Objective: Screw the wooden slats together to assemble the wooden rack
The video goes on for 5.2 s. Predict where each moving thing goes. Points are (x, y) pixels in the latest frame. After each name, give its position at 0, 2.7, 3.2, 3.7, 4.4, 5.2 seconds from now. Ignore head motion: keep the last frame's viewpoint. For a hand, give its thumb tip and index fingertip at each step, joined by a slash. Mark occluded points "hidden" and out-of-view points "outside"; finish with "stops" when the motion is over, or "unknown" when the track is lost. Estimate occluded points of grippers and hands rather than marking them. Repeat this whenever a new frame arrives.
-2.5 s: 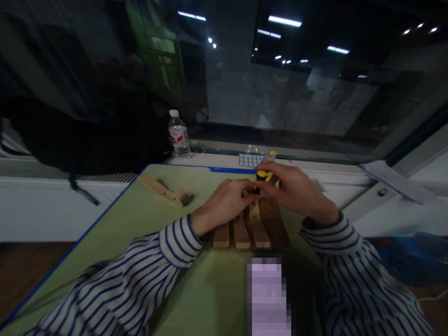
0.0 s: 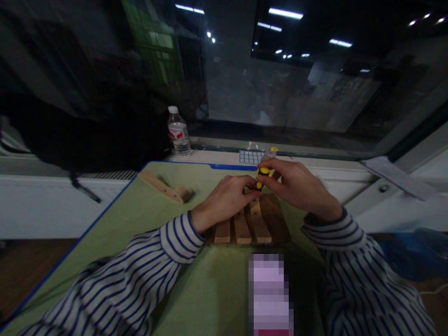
right hand: (261, 179)/(257, 169) (257, 188)/(256, 179) (256, 188)/(255, 179) (257, 187)/(255, 178) (257, 183)/(256, 174) (260, 178)/(251, 167)

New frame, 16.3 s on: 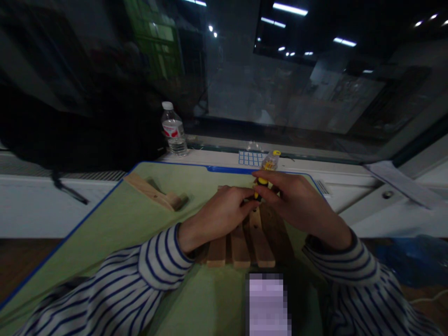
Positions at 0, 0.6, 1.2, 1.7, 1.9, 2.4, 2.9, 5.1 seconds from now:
left hand: (258, 203)/(261, 203) (260, 203)/(261, 204) (257, 203)/(259, 207) (260, 203)/(259, 202) (260, 203)/(259, 203) (258, 203)/(258, 208) (257, 204)/(260, 203) (224, 241)/(232, 238)
right hand: (260, 189)/(251, 175) (256, 189)/(252, 177) (260, 190)/(250, 176) (256, 190)/(253, 179) (255, 190)/(253, 180) (262, 192)/(252, 174) (259, 190)/(255, 180) (260, 197)/(256, 195)

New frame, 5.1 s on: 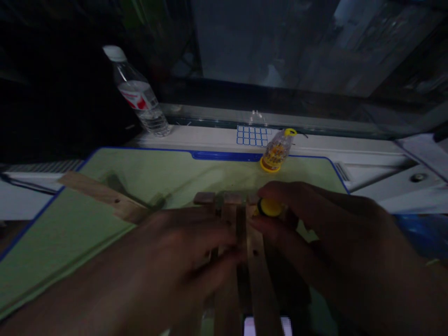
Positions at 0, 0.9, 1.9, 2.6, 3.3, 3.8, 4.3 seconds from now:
yellow and black stubby screwdriver: (267, 209) (265, 184) (264, 189) (263, 192) (263, 194) stops
left hand: (215, 258)/(227, 250) (265, 204)/(264, 195) (262, 204)/(263, 197) (261, 208)/(262, 199) (262, 209)/(264, 201) (257, 211)/(268, 205) (261, 212)/(263, 210)
right hand: (265, 224)/(259, 214) (267, 200)/(256, 165) (269, 197)/(251, 172) (264, 200)/(255, 173) (263, 201)/(250, 182) (267, 201)/(256, 184) (266, 206)/(249, 180)

